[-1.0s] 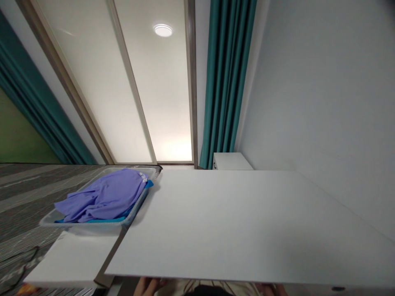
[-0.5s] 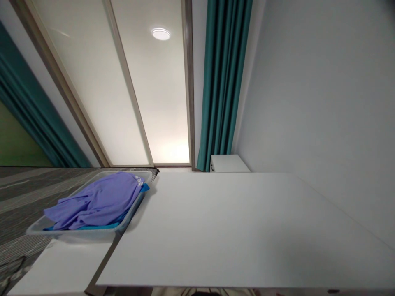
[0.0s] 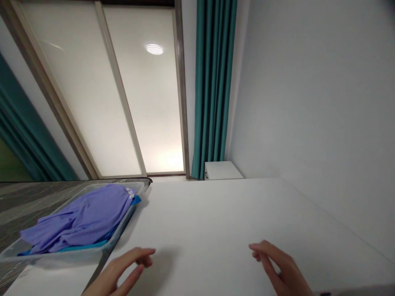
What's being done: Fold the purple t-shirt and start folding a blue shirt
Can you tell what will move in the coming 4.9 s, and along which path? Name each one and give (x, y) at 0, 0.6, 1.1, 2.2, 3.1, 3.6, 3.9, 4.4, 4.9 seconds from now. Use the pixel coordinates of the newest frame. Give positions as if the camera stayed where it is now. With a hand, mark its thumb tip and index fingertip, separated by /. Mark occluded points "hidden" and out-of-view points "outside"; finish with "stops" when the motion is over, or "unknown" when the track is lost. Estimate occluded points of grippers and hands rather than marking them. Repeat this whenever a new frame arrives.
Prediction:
purple t-shirt: (86, 218) (86, 218) (86, 218) (86, 218) (98, 210) (121, 216) (145, 215) (162, 215) (198, 209)
right hand: (260, 257)/(251, 253) (210, 211)/(202, 206) (208, 218)/(200, 212) (128, 218)/(120, 220) (113, 197)/(108, 201) (128, 212)/(121, 199) (146, 201)/(142, 197) (172, 207)/(169, 201) (211, 200)/(206, 197)

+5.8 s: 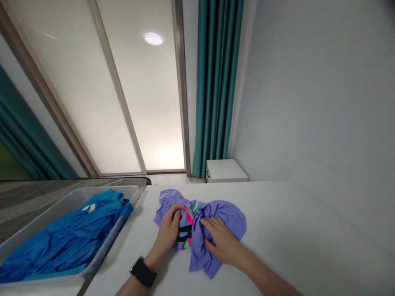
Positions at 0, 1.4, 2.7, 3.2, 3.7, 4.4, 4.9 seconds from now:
purple t-shirt: (201, 226) (204, 226) (193, 223) (194, 225) (188, 226) (207, 233) (199, 224)
left hand: (180, 209)/(183, 211) (160, 202)/(164, 199) (186, 219)/(191, 215) (165, 206)/(167, 203) (165, 209)/(170, 211) (180, 218)/(180, 223) (145, 198)/(146, 202)
right hand: (207, 237)/(198, 222) (240, 197)/(235, 196) (213, 230)/(206, 217) (222, 210)/(221, 213) (211, 253)/(203, 255) (231, 212)/(220, 207) (219, 232)/(208, 233)

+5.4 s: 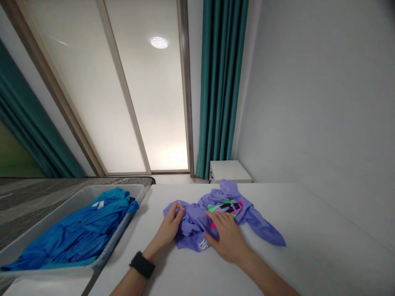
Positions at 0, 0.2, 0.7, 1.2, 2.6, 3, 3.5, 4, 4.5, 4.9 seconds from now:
purple t-shirt: (216, 214) (216, 214) (213, 214) (211, 231) (208, 230) (194, 157) (194, 195) (194, 176) (200, 211) (199, 228)
left hand: (186, 210)/(183, 214) (181, 206)/(183, 210) (179, 208)/(183, 213) (165, 206)/(169, 201) (176, 227)/(176, 230) (171, 168)/(170, 158) (172, 203)/(173, 205) (170, 173)/(174, 168) (167, 240)/(171, 229) (169, 240)/(176, 226)
right hand: (209, 231)/(205, 213) (212, 228)/(204, 210) (231, 201)/(227, 198) (229, 208)/(225, 204) (242, 241)/(225, 232) (228, 167)/(219, 150) (228, 201)/(221, 194) (222, 178)/(215, 168) (235, 238)/(229, 228) (225, 232)/(220, 230)

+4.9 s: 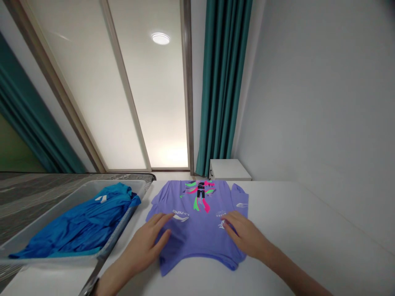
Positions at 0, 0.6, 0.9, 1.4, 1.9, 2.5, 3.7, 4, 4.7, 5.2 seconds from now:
purple t-shirt: (199, 222) (201, 207) (199, 210) (216, 221) (216, 221) (215, 221) (223, 217) stops
left hand: (170, 232)/(177, 219) (182, 197)/(182, 189) (183, 210)/(186, 200) (168, 201)/(168, 202) unknown
right hand: (224, 226)/(219, 224) (219, 197)/(218, 190) (208, 208)/(205, 198) (226, 231)/(220, 216) (228, 231)/(220, 216) (217, 221)/(212, 215) (185, 211)/(178, 212) (172, 228)/(167, 215) (183, 208)/(178, 203) (176, 204)/(179, 191)

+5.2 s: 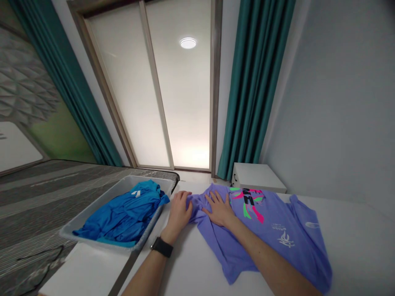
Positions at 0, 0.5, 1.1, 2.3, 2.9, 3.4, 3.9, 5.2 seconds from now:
purple t-shirt: (256, 232) (262, 235) (256, 231) (252, 229) (256, 234) (257, 253) (255, 248) (253, 243)
left hand: (191, 203)/(194, 196) (192, 238)/(197, 222) (173, 227)/(177, 217) (175, 219)/(175, 205) (209, 243)/(209, 219) (205, 290)/(206, 249) (192, 260)/(191, 231) (182, 249)/(176, 226)
right hand: (202, 209)/(205, 195) (211, 222)/(214, 205) (190, 203)/(181, 204) (213, 223)/(207, 208) (220, 236)/(214, 216) (216, 241)/(210, 232) (195, 212)/(195, 213) (189, 197)/(187, 198)

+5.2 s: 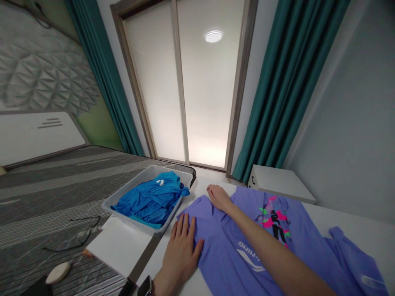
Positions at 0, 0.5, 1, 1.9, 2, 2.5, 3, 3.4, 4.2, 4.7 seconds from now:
purple t-shirt: (276, 250) (277, 250) (277, 248) (279, 252) (279, 253) (289, 262) (301, 278) (297, 273) stops
left hand: (200, 239)/(195, 218) (201, 241)/(201, 220) (195, 226)/(194, 210) (185, 221)/(190, 221) (186, 221)/(191, 221) (213, 244)/(211, 222) (221, 238)/(221, 228) (222, 221)/(220, 225) (240, 219)/(240, 213) (243, 236)/(242, 243)
right hand: (208, 192)/(206, 193) (205, 198)/(200, 196) (203, 196)/(203, 195) (210, 200)/(210, 198) (214, 199)/(211, 195) (231, 207)/(230, 197) (247, 213)/(246, 202) (248, 212)/(246, 201) (258, 207)/(251, 207) (268, 208)/(263, 208)

